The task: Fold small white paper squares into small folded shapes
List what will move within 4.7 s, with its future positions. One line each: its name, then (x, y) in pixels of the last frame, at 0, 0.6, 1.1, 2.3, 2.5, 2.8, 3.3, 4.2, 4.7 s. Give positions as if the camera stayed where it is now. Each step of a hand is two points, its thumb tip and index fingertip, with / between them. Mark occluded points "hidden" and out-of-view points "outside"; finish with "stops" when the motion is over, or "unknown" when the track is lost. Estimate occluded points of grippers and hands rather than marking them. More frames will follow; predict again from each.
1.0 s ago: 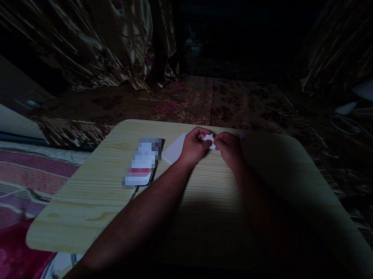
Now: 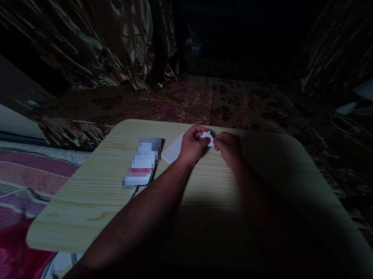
right hand: (214, 141)/(214, 144) (213, 141)/(214, 142) (213, 139)/(214, 142) (212, 140)/(213, 143) (212, 140)/(213, 143) (212, 140)/(213, 143) (212, 140)/(213, 142) (214, 140)/(216, 136) (214, 140)/(215, 137)

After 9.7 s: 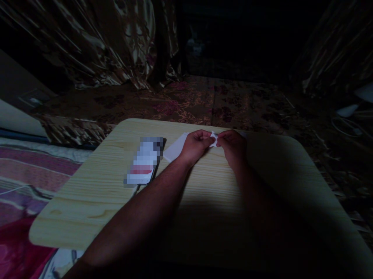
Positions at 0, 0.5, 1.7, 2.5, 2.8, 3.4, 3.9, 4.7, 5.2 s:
right hand: (218, 139)/(219, 137) (216, 137)/(216, 138) (215, 138)/(216, 141) (217, 138)/(217, 142) (217, 139)/(218, 142) (218, 137)/(216, 139) (216, 141)/(216, 144) stops

